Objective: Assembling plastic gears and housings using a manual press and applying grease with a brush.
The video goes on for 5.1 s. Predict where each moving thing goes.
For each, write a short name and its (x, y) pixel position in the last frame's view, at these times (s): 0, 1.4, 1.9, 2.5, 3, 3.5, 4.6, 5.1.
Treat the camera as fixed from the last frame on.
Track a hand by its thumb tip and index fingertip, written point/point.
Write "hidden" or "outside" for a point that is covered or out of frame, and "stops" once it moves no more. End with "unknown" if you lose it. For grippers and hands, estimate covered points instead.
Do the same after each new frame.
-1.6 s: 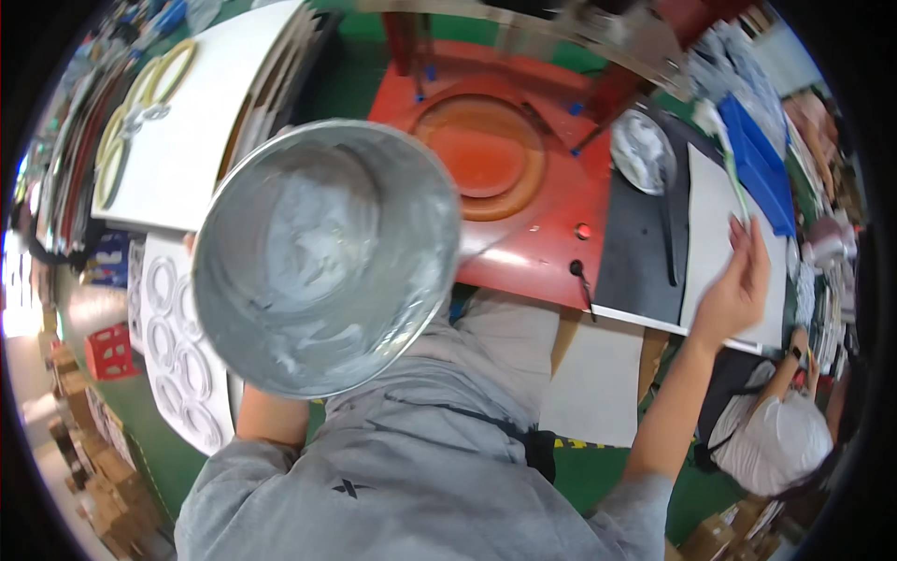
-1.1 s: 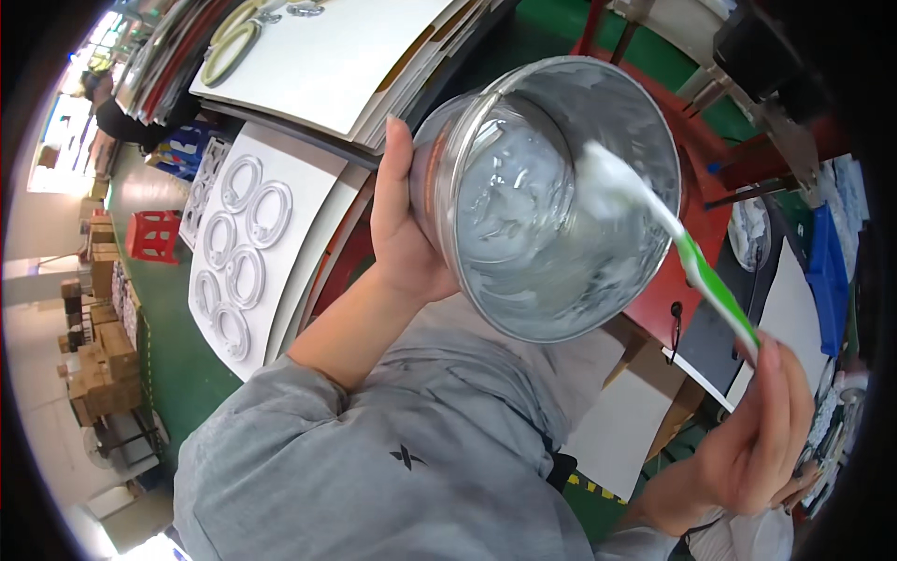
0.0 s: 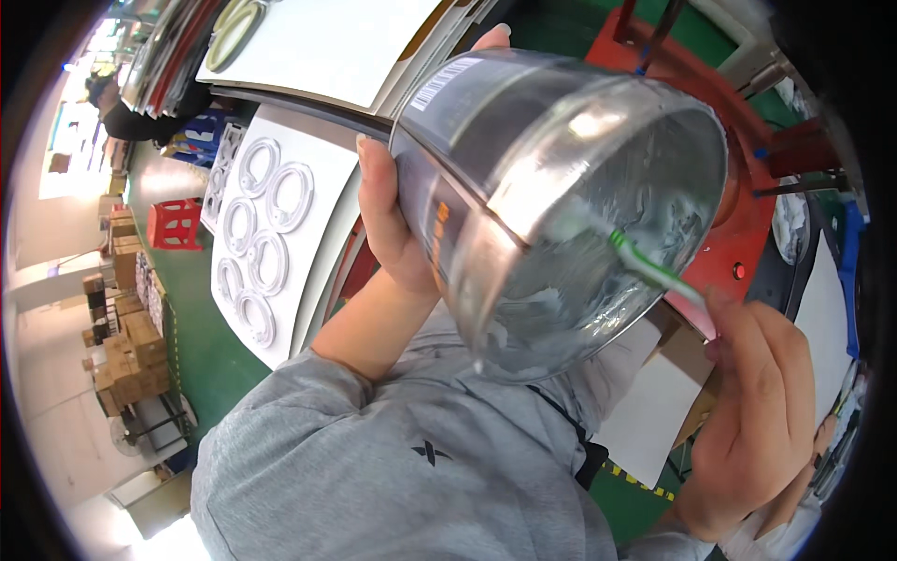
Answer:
metal grease can: (558, 208) (548, 207) (549, 210) (555, 215) (544, 201) (555, 207) (456, 168) (460, 156)
green and white toothbrush: (631, 255) (625, 258) (629, 293) (591, 292) (625, 212) (599, 230) (823, 308) (800, 234)
left hand: (337, 122)/(488, 49) (329, 128)/(486, 49) (338, 142)/(500, 74) (347, 138)/(509, 66) (337, 128)/(471, 40) (357, 120)/(484, 52) (393, 105)/(455, 83) (418, 105)/(495, 79)
right hand: (742, 343)/(731, 292) (736, 348)/(723, 293) (720, 338)/(701, 303) (676, 323)/(654, 299) (738, 329)/(731, 275) (716, 307)/(702, 267) (803, 392)/(812, 357) (804, 292)/(812, 264)

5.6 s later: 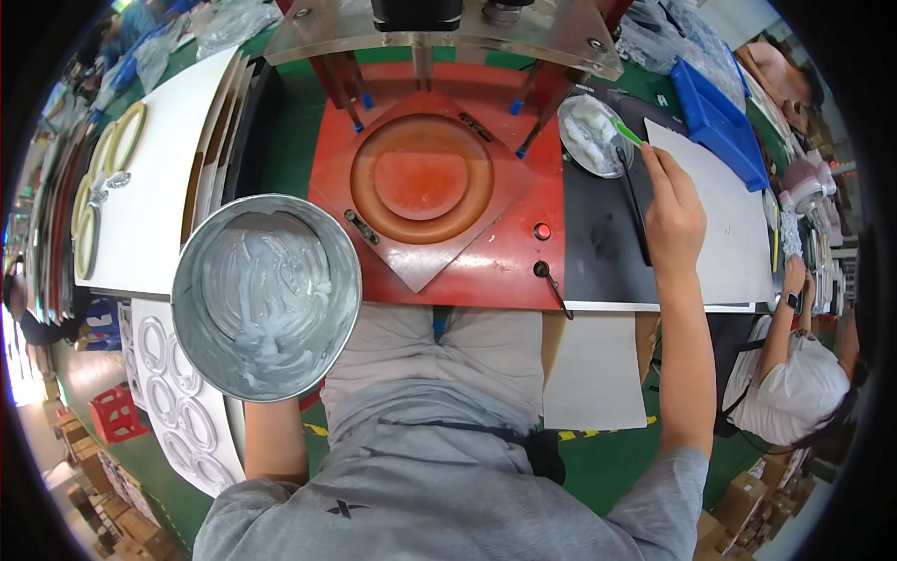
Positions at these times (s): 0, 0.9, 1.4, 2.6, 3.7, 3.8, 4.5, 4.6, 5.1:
metal grease can: (266, 296) (273, 296) (278, 296) (329, 248) (327, 335) (327, 335) (310, 340) (311, 339) (318, 329)
green and white toothbrush: (621, 129) (643, 138) (632, 143) (468, 186) (406, 262) (403, 248) (456, 344) (466, 302) (478, 352)
left hand: (212, 267)/(268, 211) (213, 263)/(260, 210) (214, 248)/(266, 198) (211, 265)/(277, 215) (208, 294)/(277, 263) (207, 294)/(275, 262) (176, 312)/(253, 228) (176, 315)/(244, 230) (165, 323)/(208, 272)
right hand: (664, 180)/(648, 148) (672, 193)/(665, 166) (672, 194)/(666, 168) (641, 242)/(623, 203) (574, 345)/(494, 289) (583, 328)/(498, 264) (571, 343)/(517, 325) (594, 324)/(535, 290) (583, 353)/(535, 333)

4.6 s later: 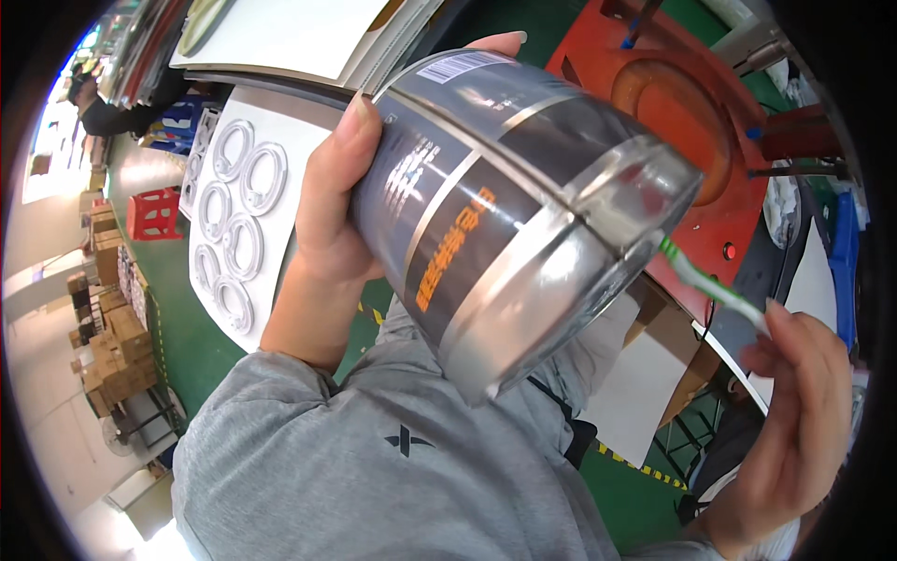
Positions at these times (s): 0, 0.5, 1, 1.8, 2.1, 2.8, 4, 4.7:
metal grease can: (514, 213) (507, 205) (513, 192) (498, 192) (504, 187) (417, 134) (455, 151) (448, 150)
green and white toothbrush: (694, 278) (662, 330) (660, 246) (569, 301) (575, 313) (836, 287) (813, 233) (811, 233)
left hand: (348, 80)/(475, 49) (296, 100)/(392, 69) (275, 80)/(424, 28) (253, 134)/(402, 71) (254, 135)/(425, 55) (347, 54)/(502, 59) (316, 73)/(433, 33) (319, 84)/(449, 49)
right hand: (777, 370)/(770, 314) (745, 387)/(730, 346) (773, 355)/(762, 295) (657, 342)/(639, 307) (652, 337)/(625, 306) (820, 368)/(831, 339) (807, 300)/(820, 268) (813, 293)/(817, 275)

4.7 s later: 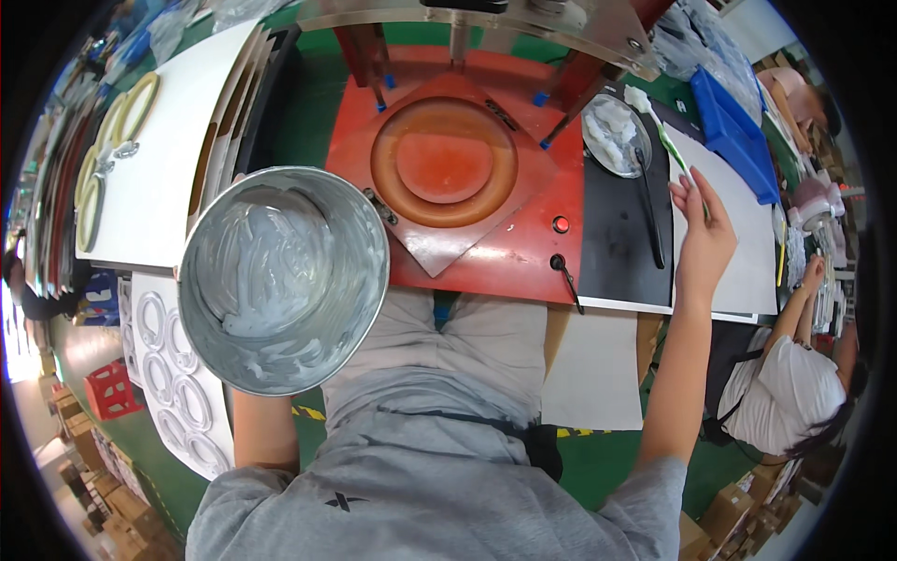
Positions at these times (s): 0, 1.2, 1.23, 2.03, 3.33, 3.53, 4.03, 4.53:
metal grease can: (283, 279) (344, 271) (343, 272) (317, 293) (306, 283) (307, 282) (285, 270) (285, 271)
green and white toothbrush: (664, 139) (297, 256) (297, 261) (383, 328) (441, 373) (482, 331) (663, 147) (663, 146)
left hand: (176, 272)/(251, 197) (202, 262)/(267, 202) (201, 260)/(268, 196) (157, 296)/(233, 177) (159, 316)/(235, 188) (161, 308)/(223, 184) (193, 233)/(293, 169) (180, 242)/(273, 171)
right hand: (695, 189)/(692, 170) (436, 328)/(365, 247) (435, 333)/(365, 253) (509, 361)/(476, 307) (523, 366)/(494, 352) (571, 337)/(536, 322) (697, 201)/(693, 177) (698, 205)/(690, 169)

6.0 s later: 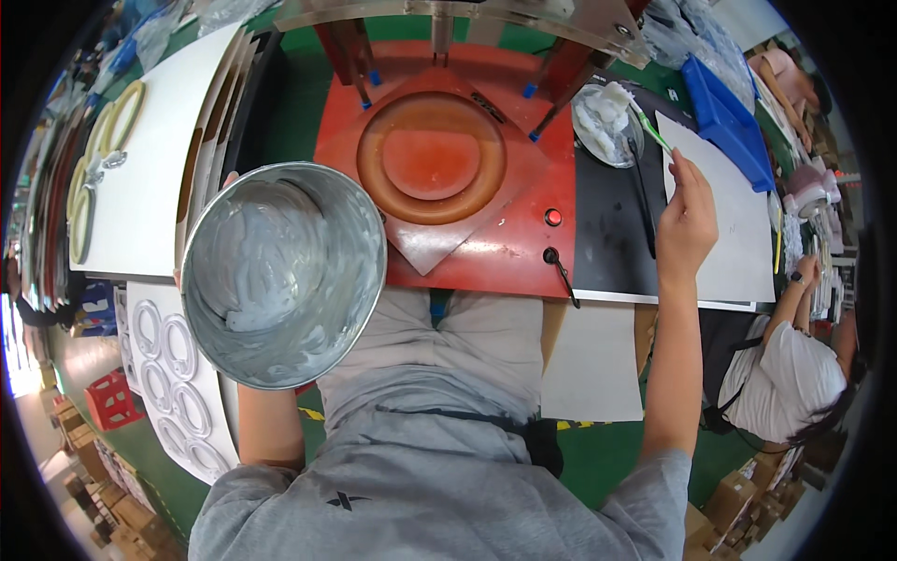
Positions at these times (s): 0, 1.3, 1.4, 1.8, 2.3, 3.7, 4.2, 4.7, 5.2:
metal grease can: (283, 273) (291, 280) (312, 275) (461, 233) (584, 232) (573, 263) (594, 248) hidden hidden
green and white toothbrush: (648, 128) (672, 125) (673, 129) (703, 153) (749, 222) (650, 276) (669, 237) hidden hidden
left hand: (185, 261)/(256, 197) (208, 244)/(283, 198) (219, 224)/(297, 180) (272, 193)/(376, 151) (446, 151)/(547, 153) (441, 193)/(541, 191) (471, 187)/(571, 191) unknown
right hand: (683, 185)/(676, 153) (703, 182)/(700, 160) (702, 185)/(699, 165) (721, 216)/(719, 194) (755, 294)/(758, 258) (730, 313)/(748, 270) (688, 311)/(706, 253) (815, 335)/(853, 300) unknown

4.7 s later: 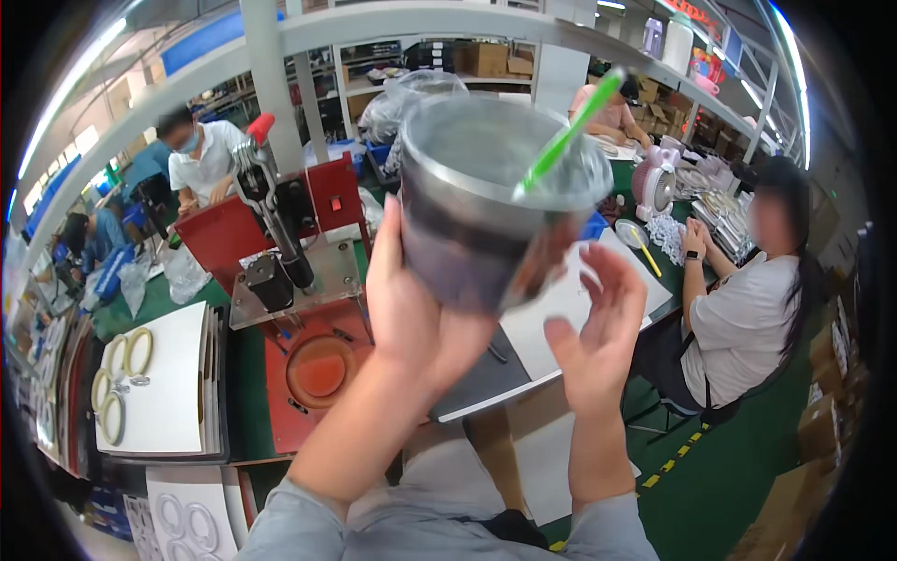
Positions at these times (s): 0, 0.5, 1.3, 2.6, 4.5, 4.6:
metal grease can: (496, 203) outside (552, 58) (599, 277) (607, 255) (607, 255)
green and white toothbrush: (568, 136) hidden hidden (622, 256) (618, 241) (618, 241)
left hand: (404, 201)/(480, 165) outside (513, 32)/(546, 37) (568, 263)/(571, 270) (430, 476)/(446, 470) (430, 476)/(447, 470)
right hand: (543, 319)/(601, 250) outside (636, 97)/(633, 80) (587, 447)/(590, 441) (508, 475)/(524, 469) (507, 475)/(522, 468)

